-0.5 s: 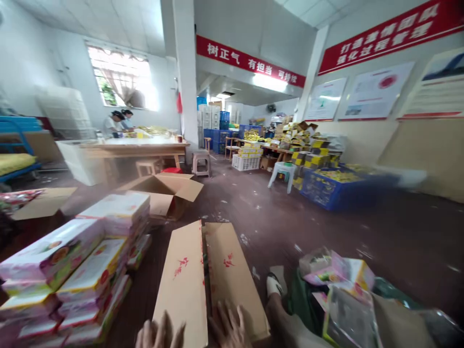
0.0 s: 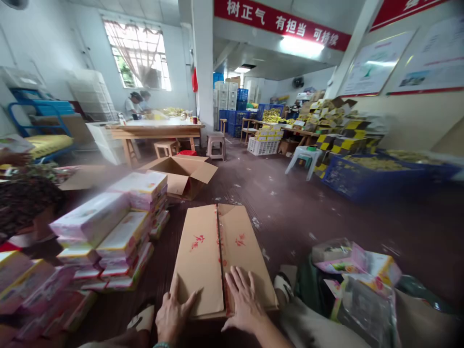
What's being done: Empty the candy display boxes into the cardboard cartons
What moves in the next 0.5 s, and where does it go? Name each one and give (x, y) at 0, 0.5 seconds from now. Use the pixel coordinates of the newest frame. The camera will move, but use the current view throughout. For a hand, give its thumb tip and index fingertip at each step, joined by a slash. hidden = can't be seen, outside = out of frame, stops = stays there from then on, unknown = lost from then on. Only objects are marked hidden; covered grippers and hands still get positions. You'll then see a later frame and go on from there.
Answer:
cardboard carton with red print: (221, 259) (228, 226)
right hand: (220, 328)/(226, 272) (220, 268)/(230, 237)

